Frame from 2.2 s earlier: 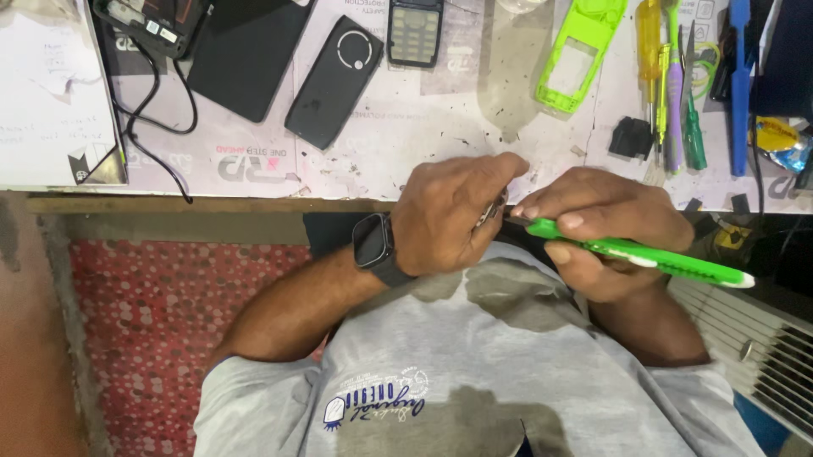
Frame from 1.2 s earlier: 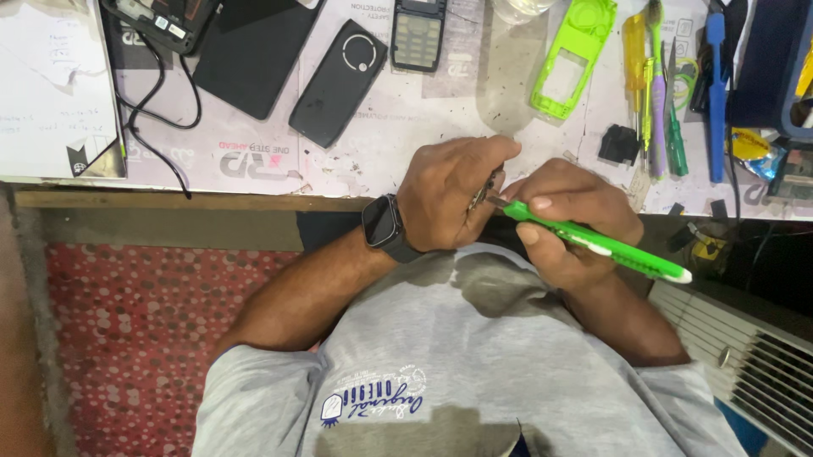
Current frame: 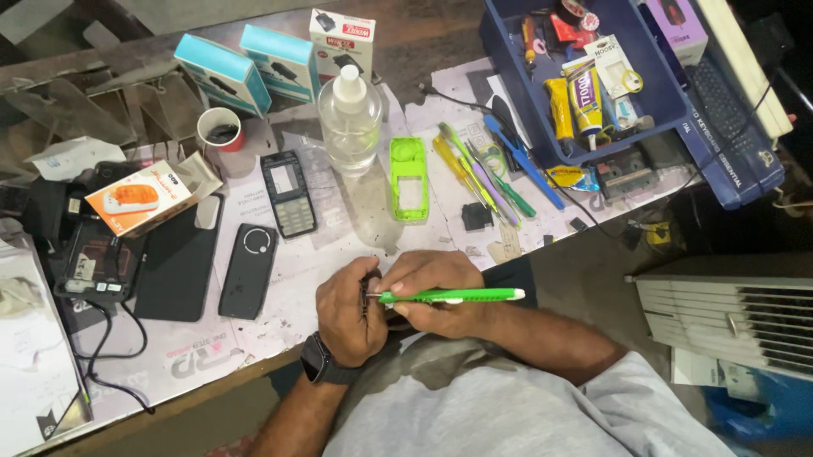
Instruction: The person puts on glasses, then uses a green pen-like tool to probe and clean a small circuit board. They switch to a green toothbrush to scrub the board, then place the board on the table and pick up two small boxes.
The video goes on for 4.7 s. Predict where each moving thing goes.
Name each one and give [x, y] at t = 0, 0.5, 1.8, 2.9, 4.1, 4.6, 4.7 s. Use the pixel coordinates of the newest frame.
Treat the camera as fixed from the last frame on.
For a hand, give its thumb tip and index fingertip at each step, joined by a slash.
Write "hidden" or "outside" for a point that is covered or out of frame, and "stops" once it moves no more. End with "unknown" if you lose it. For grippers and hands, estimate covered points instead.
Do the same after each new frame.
small phone circuit board: [365, 300] [365, 297] [368, 299] [377, 292] [378, 286] stops
left hand: [374, 282]/[369, 259] [375, 283]/[369, 258] [377, 284]/[373, 260] [391, 277]/[372, 252] stops

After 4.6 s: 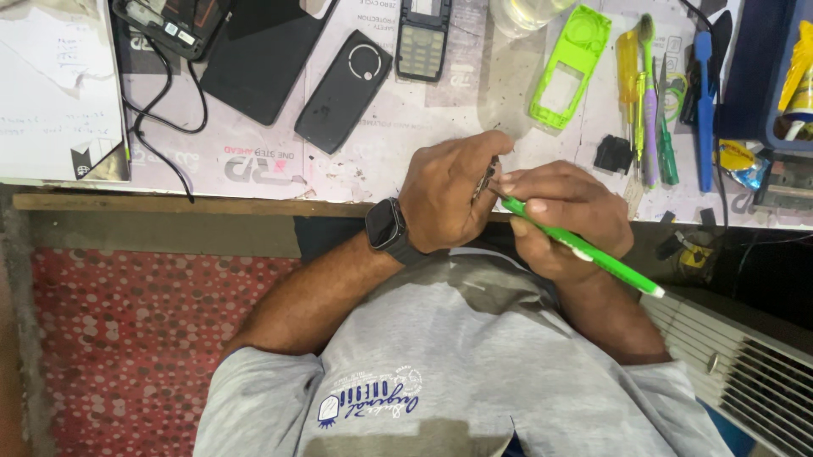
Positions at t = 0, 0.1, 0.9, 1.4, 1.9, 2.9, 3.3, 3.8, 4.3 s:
green utility knife: [579, 245] [581, 243] [579, 242] [577, 238] [582, 239] [584, 228] [586, 228] [590, 231] [611, 240]
small phone circuit board: [483, 183] [484, 180] [483, 181] [483, 179] [484, 181] [484, 178] [483, 179] [485, 181] [496, 197]
right hand: [513, 212]/[537, 199] [514, 211]/[539, 198] [514, 208]/[541, 196] [509, 209]/[536, 195] [512, 209]/[539, 194] [517, 200]/[544, 187] [517, 198]/[543, 185] [519, 201]/[547, 189] [536, 206]/[559, 195]

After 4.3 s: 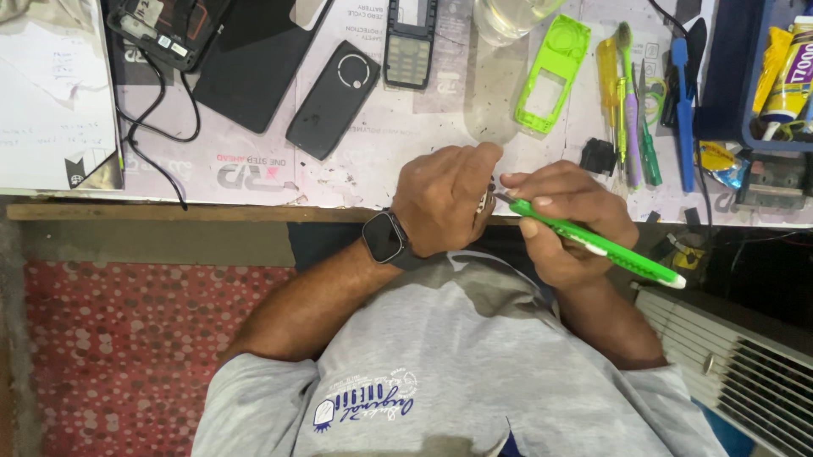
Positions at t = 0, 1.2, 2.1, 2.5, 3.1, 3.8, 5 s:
green utility knife: [593, 242] [580, 238] [577, 240] [578, 236] [611, 240] [663, 191] [690, 109]
small phone circuit board: [483, 202] [452, 187] [449, 188] [450, 188] [446, 189] [461, 189] [468, 194]
left hand: [489, 188]/[496, 145] [468, 173]/[475, 149] [467, 168]/[476, 147] [467, 169]/[475, 148] [464, 169]/[474, 146] [480, 170]/[489, 149] [416, 121]/[515, 153]
right hand: [521, 211]/[542, 200] [491, 216]/[507, 205] [493, 215]/[510, 204] [490, 215]/[509, 202] [528, 215]/[553, 196] [645, 215]/[685, 128] [685, 151]/[707, 122]

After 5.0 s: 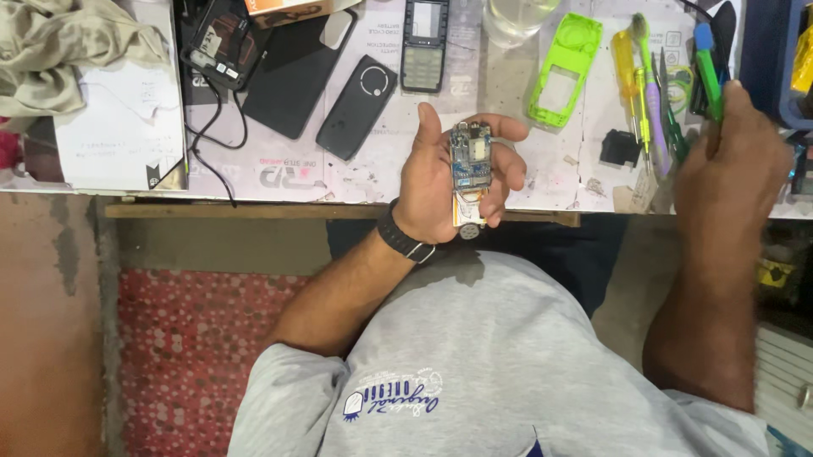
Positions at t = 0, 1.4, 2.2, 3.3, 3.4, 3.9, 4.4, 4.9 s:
green utility knife: [710, 79] [682, 88] [682, 88] [682, 88] [682, 88] [682, 88] [682, 88] [710, 60]
small phone circuit board: [470, 175] [485, 209] [490, 201] [477, 185] [471, 182] [472, 174] [466, 176] [477, 185]
left hand: [417, 107]/[516, 133] [437, 128]/[541, 151] [505, 182]/[540, 141] [488, 165]/[514, 143] [480, 162]/[507, 139] [484, 161]/[503, 113] [479, 159]/[498, 123] [487, 172]/[513, 147]
right hand: [713, 126]/[732, 91] [517, 165]/[505, 143] [527, 158]/[521, 144] [615, 120]/[629, 107] [693, 99]/[709, 87] [678, 118]/[692, 96] [718, 116]/[723, 98] [721, 112]/[736, 88]

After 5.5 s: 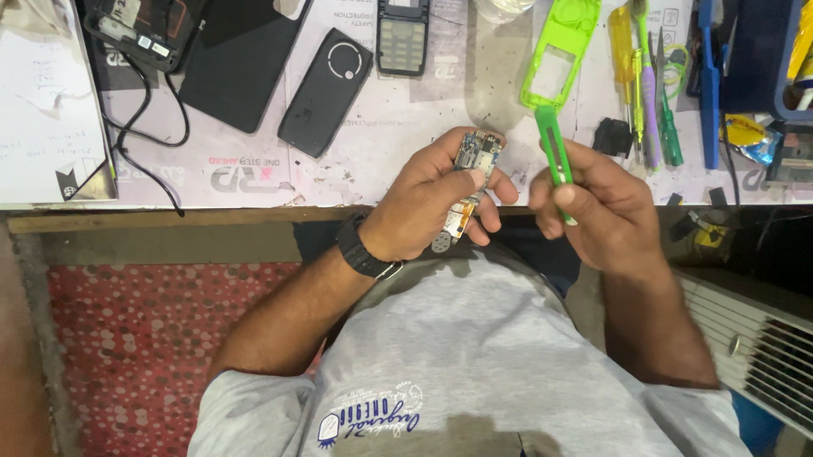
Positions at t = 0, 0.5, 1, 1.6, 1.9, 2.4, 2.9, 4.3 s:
green utility knife: [555, 163] [594, 148] [611, 125] [598, 185] [534, 182] [526, 181] [530, 180] [514, 185]
small phone circuit board: [466, 187] [466, 177] [475, 157] [448, 201] [439, 204] [443, 205] stops
left hand: [478, 173]/[501, 149] [471, 152]/[502, 136] [470, 136]/[495, 100] [452, 180]/[473, 174] [448, 181]/[469, 179] [448, 184]/[471, 182] [450, 183]/[474, 181] [455, 180]/[478, 185]
right hand: [570, 191]/[551, 146] [598, 168]/[581, 152] [569, 143]/[553, 115] [549, 196]/[536, 170] [499, 183]/[505, 169] [486, 186]/[492, 170] [493, 185]/[501, 170] [486, 192]/[492, 179]

